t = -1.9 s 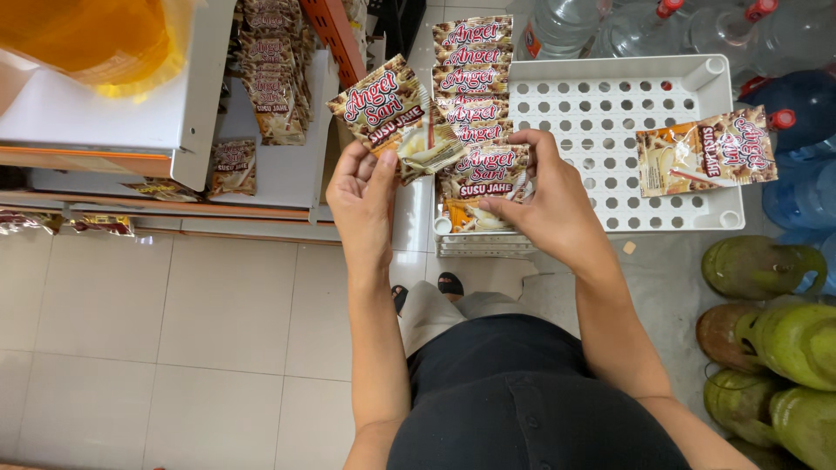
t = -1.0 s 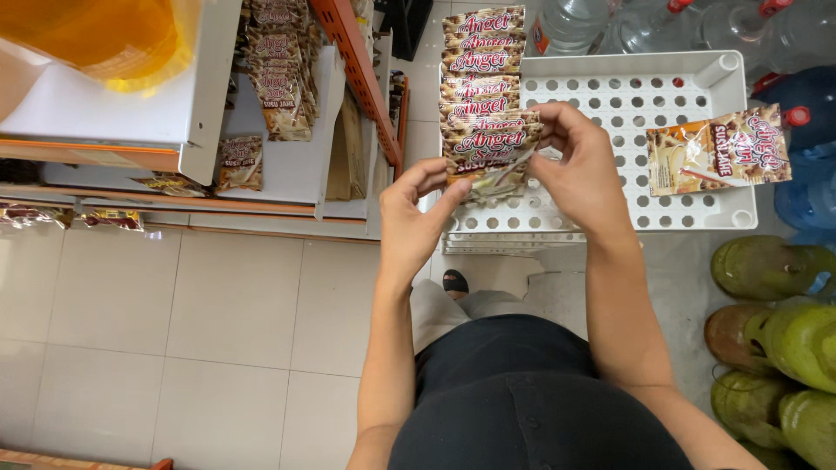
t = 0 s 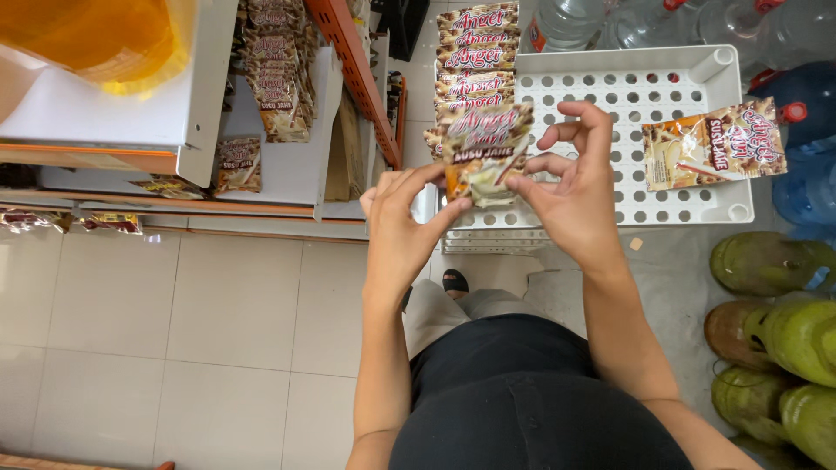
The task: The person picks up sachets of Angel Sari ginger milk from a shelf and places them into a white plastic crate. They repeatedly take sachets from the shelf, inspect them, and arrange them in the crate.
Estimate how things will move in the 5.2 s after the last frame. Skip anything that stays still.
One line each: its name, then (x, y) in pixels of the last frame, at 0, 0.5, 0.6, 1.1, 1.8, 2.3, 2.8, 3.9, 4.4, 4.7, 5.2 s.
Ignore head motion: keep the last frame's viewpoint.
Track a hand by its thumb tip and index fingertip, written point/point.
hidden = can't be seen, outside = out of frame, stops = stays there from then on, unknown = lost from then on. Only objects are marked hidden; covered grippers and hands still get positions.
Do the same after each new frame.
Anget Sari ginger milk sachet: (486, 157) (485, 137) (484, 135) (467, 117) (453, 94) (454, 156) (499, 159) (707, 138) (696, 156) stops
left hand: (471, 203)/(451, 168) (462, 190)/(456, 172) (461, 189)/(457, 172) (460, 172)/(457, 150) (470, 162)/(458, 135) (502, 172)/(459, 141) (530, 154)/(520, 154) (667, 187)/(662, 163) (653, 192)/(672, 146) (436, 176)/(455, 157) (323, 250)/(323, 222)
right hand: (514, 179)/(563, 107) (502, 183)/(564, 92) (501, 183)/(562, 92) (489, 178)/(493, 171) (496, 172)/(482, 167) (501, 156)/(508, 149) (547, 150)/(580, 90) (745, 166)/outside (768, 139)/outside (528, 166)/(541, 135) (324, 140)/(317, 128)

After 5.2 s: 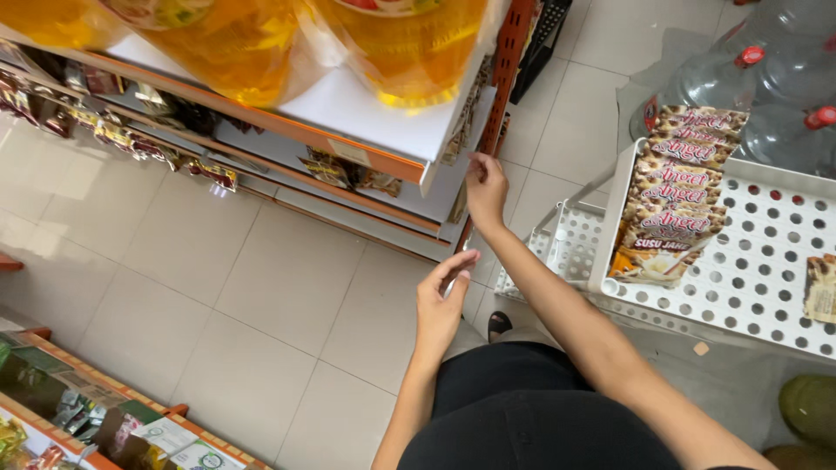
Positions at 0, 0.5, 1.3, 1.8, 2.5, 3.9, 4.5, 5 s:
Anget Sari ginger milk sachet: hidden hidden (598, 176) (702, 187) (689, 193) (779, 237) (731, 242) (727, 237)
left hand: (466, 271)/(475, 247) (440, 253)/(452, 239) (541, 207)/(545, 199) (616, 227)/(622, 219) (711, 209)/(714, 225) (706, 227)/(750, 227) (720, 231)/(708, 236) (726, 226)/(706, 223)
right hand: (472, 168)/(470, 157) (449, 152)/(452, 151) (623, 217)/(631, 219) (735, 228)/(731, 230) (779, 268)/(805, 255) (745, 249)/(740, 263) (721, 272)/(798, 237) (691, 281)/(765, 237)

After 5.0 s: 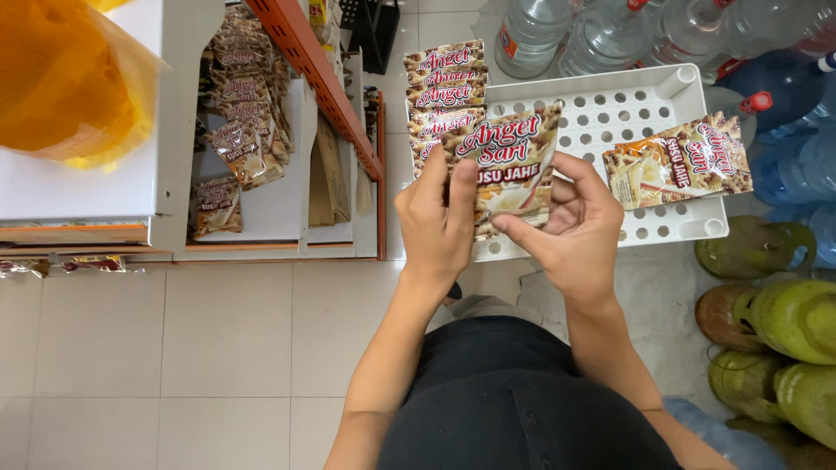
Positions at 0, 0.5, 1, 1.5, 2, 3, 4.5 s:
Anget Sari ginger milk sachet: (507, 170) (510, 162) (544, 137) (489, 205) (473, 208) (473, 218) (469, 218)
left hand: (473, 170)/(469, 169) (487, 188)/(459, 143) (457, 191)/(440, 147) (436, 203)/(421, 172) (454, 213)/(410, 160) (433, 183)/(404, 129) (390, 152)/(393, 106)
right hand: (495, 223)/(538, 157) (509, 198)/(533, 144) (536, 172)/(564, 134) (502, 224)/(521, 199) (470, 242)/(506, 144) (512, 165)/(507, 123) (538, 105)/(533, 77)

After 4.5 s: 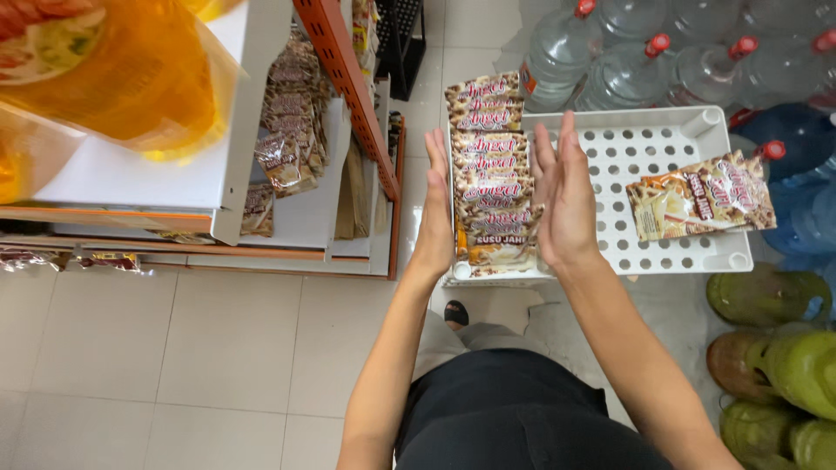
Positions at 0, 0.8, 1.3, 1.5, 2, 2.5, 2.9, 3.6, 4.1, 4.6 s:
Anget Sari ginger milk sachet: (286, 162) (286, 162) hidden hidden hidden (398, 231) (515, 229) (562, 222) (548, 203) (530, 223)
left hand: (432, 170)/(432, 130) (396, 184)/(403, 145) (373, 260)/(368, 239) (337, 291)/(328, 271) (290, 321)/(287, 302) (368, 261)/(369, 227) (481, 258)/(480, 217) (523, 248)/(507, 217) (513, 216)/(506, 202) (494, 201)/(487, 221)
right hand: (572, 137)/(564, 112) (639, 169)/(643, 138) (386, 250)/(378, 249) (319, 180)/(314, 173) (314, 183)/(315, 177) (418, 267)/(455, 259) (550, 242)/(522, 230) (548, 248)/(562, 215) (545, 218)/(552, 196) (567, 199)/(546, 207)

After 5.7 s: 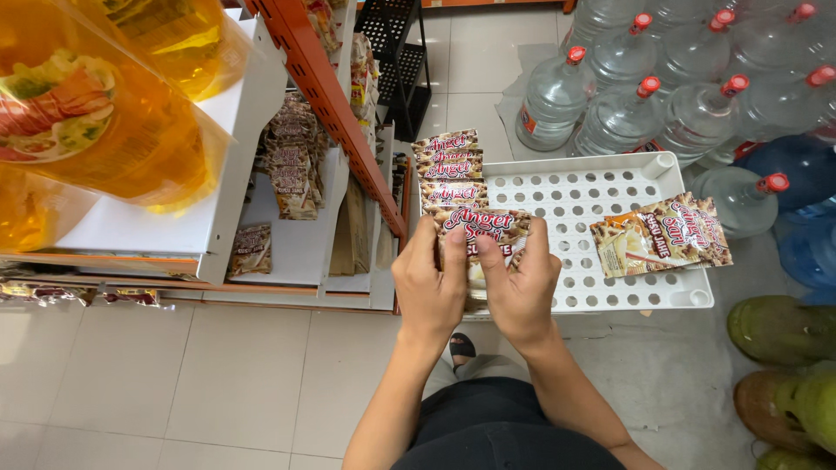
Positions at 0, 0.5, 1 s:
Anget Sari ginger milk sachet: (483, 248) (527, 225) (506, 271)
left hand: (452, 231)/(454, 237) (451, 270)/(450, 253) (450, 265)/(427, 238)
right hand: (491, 237)/(502, 228) (518, 265)/(546, 214) (507, 287)/(515, 259)

